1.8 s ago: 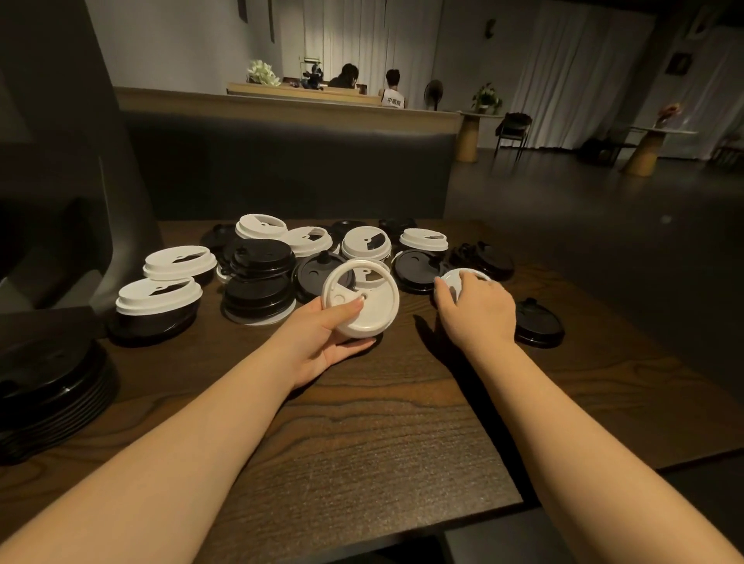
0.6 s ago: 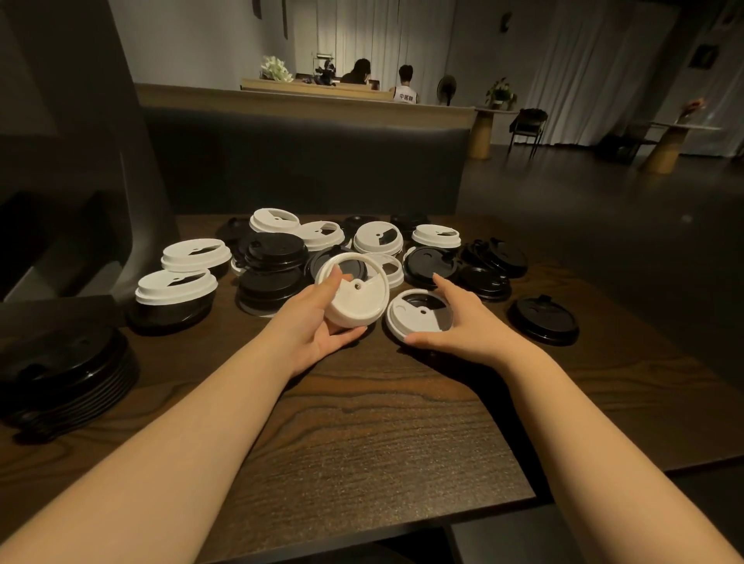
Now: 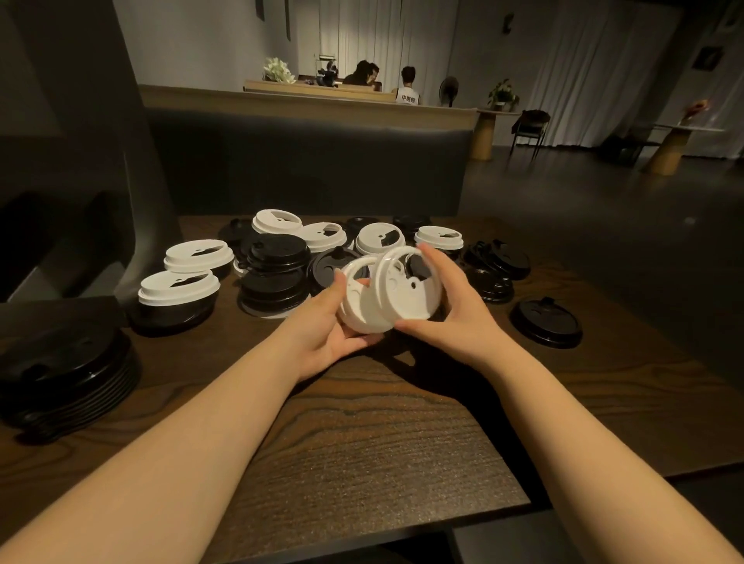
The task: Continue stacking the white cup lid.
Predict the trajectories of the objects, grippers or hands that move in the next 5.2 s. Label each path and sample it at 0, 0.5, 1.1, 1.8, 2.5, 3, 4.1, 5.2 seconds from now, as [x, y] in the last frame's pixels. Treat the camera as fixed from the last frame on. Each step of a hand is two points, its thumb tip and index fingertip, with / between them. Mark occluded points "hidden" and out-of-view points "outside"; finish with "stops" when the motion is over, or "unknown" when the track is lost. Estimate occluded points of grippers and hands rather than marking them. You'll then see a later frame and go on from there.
white cup lid: [362, 295] [377, 302] [383, 303] [371, 287] [99, 307] outside outside outside
white cup lid: [408, 286] [390, 302] [385, 300] [370, 283] [95, 293] outside outside outside
left hand: [344, 273]/[370, 280] [346, 275]/[387, 290] [376, 299]/[372, 285] [368, 285]/[357, 269] [82, 265]/[106, 279] outside outside outside
right hand: [393, 317]/[417, 238] [381, 338]/[392, 257] [401, 298]/[395, 274] [393, 277]/[392, 254] [159, 241]/[162, 244] outside outside outside

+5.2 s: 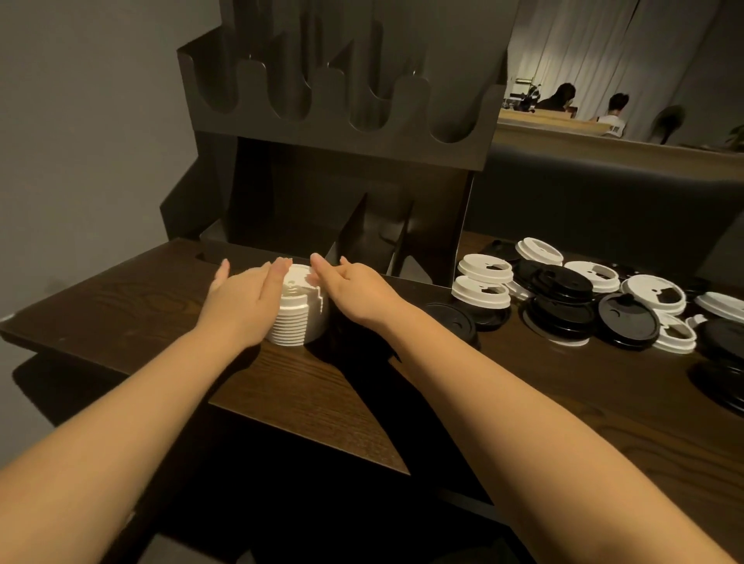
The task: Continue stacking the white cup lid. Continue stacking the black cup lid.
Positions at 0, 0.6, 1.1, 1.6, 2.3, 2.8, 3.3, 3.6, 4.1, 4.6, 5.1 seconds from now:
black flip-tab cup lid: [721, 386] [721, 386] [721, 386] [721, 386] [701, 383] [678, 364] [659, 351] [662, 354] [670, 365] [669, 357] [633, 340]
black flip-tab cup lid: outside outside outside outside outside outside outside outside [683, 389] [675, 411] [684, 409]
left hand: [278, 256]/[290, 263] [522, 283]/[524, 274] [688, 336]/[683, 372] [681, 343]/[647, 335] [685, 393]/[622, 320] [650, 358]/[615, 320] [629, 341]/[601, 309] [622, 332]/[609, 318] [622, 334]/[630, 341] [621, 324]/[626, 335] [594, 306]/[577, 307]
right hand: [313, 258]/[309, 278] [538, 288]/[504, 305] outside/[708, 373] outside/[702, 355] [731, 361]/[696, 378] [723, 364]/[697, 365] [713, 351]/[738, 336] outside [692, 385]/[689, 352] [679, 384]/[679, 359] [683, 408]/[653, 364]

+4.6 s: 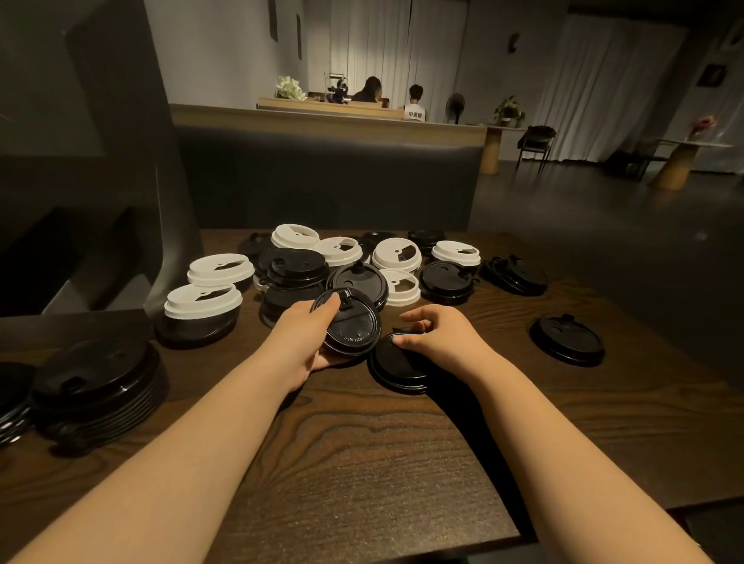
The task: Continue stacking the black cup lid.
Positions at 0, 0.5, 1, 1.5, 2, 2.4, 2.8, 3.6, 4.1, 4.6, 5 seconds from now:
black flip-tab cup lid: [346, 322] [325, 312] [330, 308] [366, 302] [374, 305] [384, 303] [368, 308] [372, 302] [415, 291] [427, 287] [424, 283]
black flip-tab cup lid: [402, 363] [395, 362] [384, 340] [380, 302] [388, 305] [395, 305] [369, 306] [373, 302] [418, 289] [429, 285] [427, 280]
short stack of black lids: [282, 303] [282, 303] [282, 303] [282, 303] [282, 303] [282, 303] [282, 303] [282, 303] [300, 300] [361, 323] [372, 342]
black sip-hole cup lid: [298, 265] [298, 265] [298, 265] [298, 265] [298, 265] [298, 265] [298, 265] [298, 265] [298, 265] [348, 279] [348, 282]
left hand: [336, 296]/[347, 305] [312, 284]/[309, 288] [327, 300]/[315, 295] [358, 294]/[376, 297] [364, 285]/[377, 294] [389, 315]/[397, 324] [367, 318]/[371, 303] [370, 321]/[371, 309] [329, 310]/[277, 279] [380, 348]/[341, 299] [344, 288]/[302, 264]
right hand: [392, 338]/[398, 313] [379, 365]/[368, 327] [364, 365]/[378, 307] [361, 318]/[385, 286] [355, 321]/[397, 274] [362, 315]/[405, 286] [379, 308]/[374, 299] [387, 316]/[380, 296] [424, 296]/[424, 282] [435, 292]/[431, 284] [435, 289]/[430, 280]

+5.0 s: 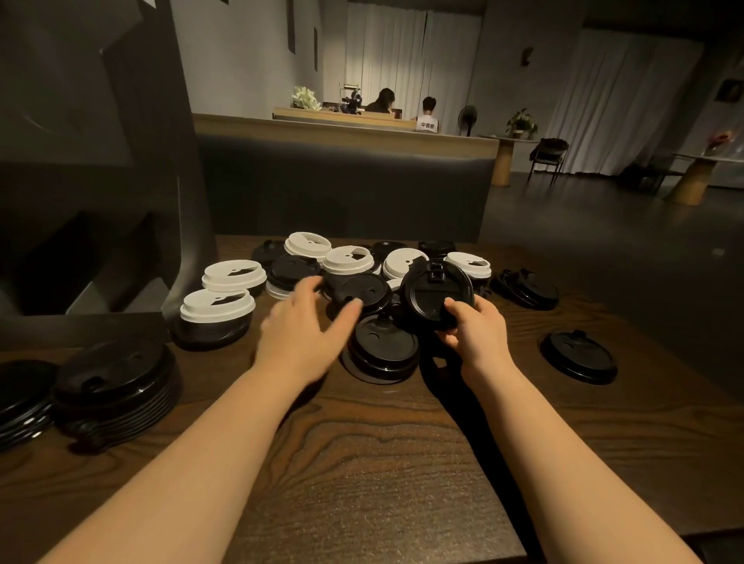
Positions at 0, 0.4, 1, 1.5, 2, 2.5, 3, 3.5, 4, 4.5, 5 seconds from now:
black flip-tab cup lid: [436, 295] [421, 295] [427, 293] [427, 290] [422, 286] [389, 291] [387, 292] [389, 303] [371, 317] [381, 309] [383, 306]
black flip-tab cup lid: [437, 292] [422, 292] [428, 289] [428, 288] [426, 284] [400, 291] [394, 294] [389, 308] [371, 315] [382, 306] [383, 305]
glossy black cup lid: [213, 333] [213, 333] [213, 333] [324, 326] [335, 286] [367, 291] [375, 288] [389, 293] [371, 321] [381, 313] [383, 308]
white cup lid: [217, 305] [248, 299] [296, 306] [307, 303] [296, 308] [278, 315] stops
white cup lid: [234, 274] [253, 268] [239, 280] [220, 346] stops
left hand: [355, 298]/[314, 273] [321, 328]/[281, 311] [269, 307]/[260, 270] [342, 331]/[314, 314] [310, 274]/[318, 277] [344, 279]/[362, 278] [373, 283]/[384, 286] [375, 321]/[383, 299] [374, 300]/[374, 286] [382, 307]/[378, 294] [381, 317]/[375, 283]
right hand: [445, 301]/[441, 292] [431, 299]/[427, 287] [439, 296]/[435, 283] [438, 295]/[434, 284] [433, 295]/[428, 286] [409, 299]/[390, 291] [400, 297]/[393, 290] [400, 320]/[404, 289] [386, 319]/[382, 293] [395, 311]/[388, 286] [406, 301]/[400, 276]

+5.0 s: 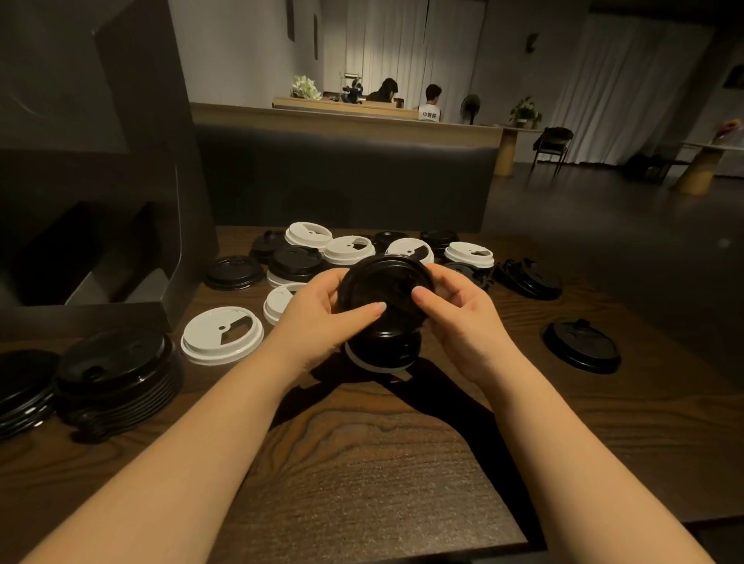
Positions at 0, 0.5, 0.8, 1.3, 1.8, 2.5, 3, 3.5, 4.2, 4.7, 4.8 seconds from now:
black flip-tab cup lid: [385, 295] [377, 292] [383, 274] [388, 280] [384, 293] [402, 289] [389, 291] [379, 293] [218, 313] outside outside
black flip-tab cup lid: [385, 294] [377, 292] [383, 277] [388, 282] [384, 295] [402, 292] [389, 291] [379, 290] [217, 305] outside outside
glossy black cup lid: [385, 297] [377, 292] [383, 266] [386, 271] [384, 284] [402, 285] [388, 290] [379, 299] [215, 325] outside outside
left hand: [383, 307]/[377, 272] [345, 304]/[371, 271] [366, 299]/[361, 258] [378, 304]/[369, 273] [379, 306]/[375, 255] [370, 309]/[383, 273] [379, 305]/[377, 271] [359, 280]/[357, 255] [185, 291]/[205, 282] outside outside
right hand: [408, 290]/[402, 264] [389, 316]/[391, 262] [406, 301]/[404, 274] [400, 313]/[402, 279] [409, 295]/[407, 271] [416, 311]/[411, 286] [403, 290]/[405, 264] [396, 280]/[403, 297] [239, 276]/[247, 282] [15, 294]/[39, 276] outside/[18, 284]

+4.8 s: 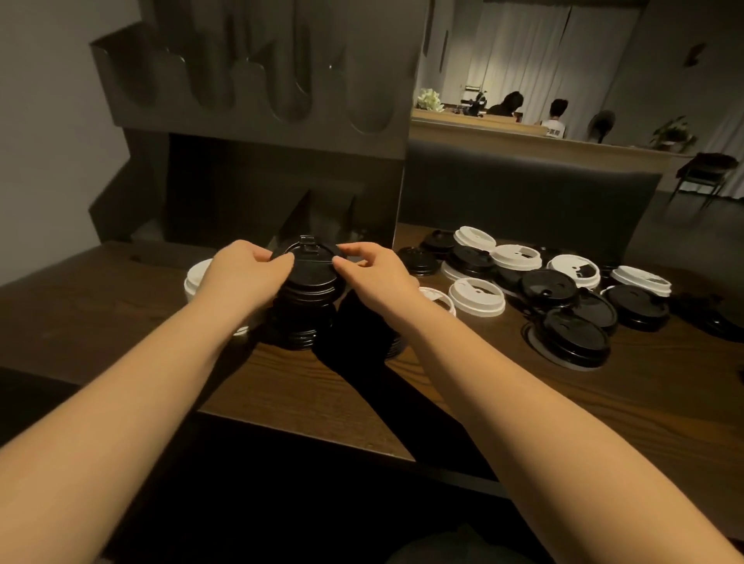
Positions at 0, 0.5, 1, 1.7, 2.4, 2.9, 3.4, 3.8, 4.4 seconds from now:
black flip-tab cup lid: [309, 272] [337, 287] [416, 269] [366, 313] [352, 330] [348, 330] [351, 333] stops
black flip-tab cup lid: [309, 264] [337, 278] [417, 262] [369, 304] [352, 323] [348, 323] [351, 326] stops
glossy black cup lid: [309, 283] [338, 298] [414, 278] [364, 323] [351, 340] [347, 339] [350, 341] stops
stack of black flip-tab lids: [294, 324] [311, 329] [344, 330] [353, 361] [348, 361] stops
left hand: [291, 250]/[288, 264] [302, 308]/[286, 269] [355, 341]/[318, 271] [348, 375]/[330, 273] [344, 364]/[344, 302] [336, 315]/[348, 295] [338, 304]/[356, 300] [335, 305]/[349, 299] [337, 316]/[347, 302]
right hand: [328, 252]/[328, 244] [360, 265]/[353, 259] [440, 253]/[426, 243] [383, 276]/[369, 271] [378, 307]/[377, 305] [372, 307]/[366, 306] [382, 316]/[372, 324] [381, 319]/[374, 313] [397, 311]/[356, 334]

